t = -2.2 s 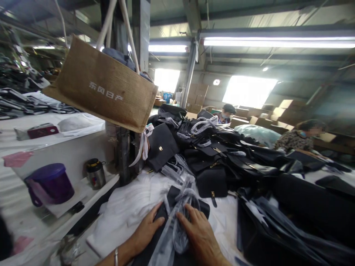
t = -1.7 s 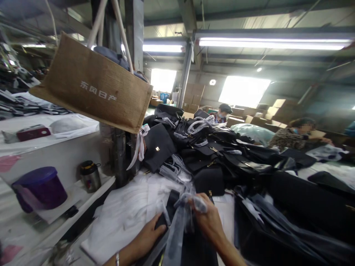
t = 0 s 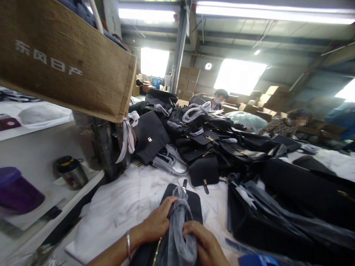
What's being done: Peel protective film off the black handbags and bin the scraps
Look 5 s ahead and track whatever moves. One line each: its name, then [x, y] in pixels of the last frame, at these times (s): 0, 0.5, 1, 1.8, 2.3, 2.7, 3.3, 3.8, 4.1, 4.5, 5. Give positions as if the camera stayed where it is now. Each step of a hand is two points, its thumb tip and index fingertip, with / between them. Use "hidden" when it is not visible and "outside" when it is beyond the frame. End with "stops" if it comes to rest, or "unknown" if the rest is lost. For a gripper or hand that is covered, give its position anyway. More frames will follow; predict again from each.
black handbag with plastic-wrapped handles: [173, 236] [172, 234] [174, 236] [175, 245] [174, 245] [174, 244] [169, 257] [172, 264] outside [171, 262] [168, 243]
left hand: [168, 219]/[180, 201] [184, 201]/[188, 197] [183, 203]/[185, 199] [188, 204]/[185, 205] [188, 206]/[184, 207] [181, 211]/[192, 202] [202, 225]/[203, 223] outside/[158, 249] outside [183, 178]/[186, 186] [181, 169]/[181, 171]
right hand: [195, 242]/[185, 240] [186, 244]/[180, 246] unknown

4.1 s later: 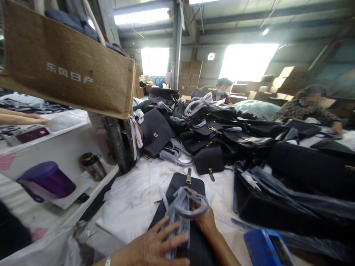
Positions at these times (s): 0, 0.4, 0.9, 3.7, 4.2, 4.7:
black handbag with plastic-wrapped handles: [180, 233] [177, 228] [176, 219] [179, 243] stops
small white translucent sheet: hidden hidden hidden hidden outside [87, 250]
left hand: outside/[192, 265] [184, 162]/[187, 169] [185, 159]/[186, 161] outside outside outside
right hand: [190, 201]/[188, 191] [193, 199]/[194, 192] [192, 205]/[205, 187] unknown

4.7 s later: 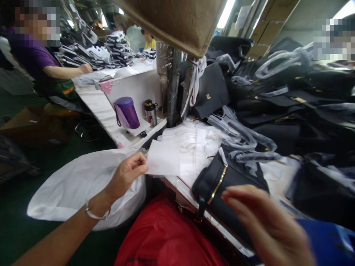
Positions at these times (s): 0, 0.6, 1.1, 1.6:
black handbag with plastic-wrapped handles: [233, 192] [241, 190] [245, 192] [244, 194]
small white translucent sheet: [164, 158] [187, 170] [197, 170] hidden
left hand: [147, 166]/[143, 168] [172, 174]/[168, 174] [182, 165]/[180, 162] unknown

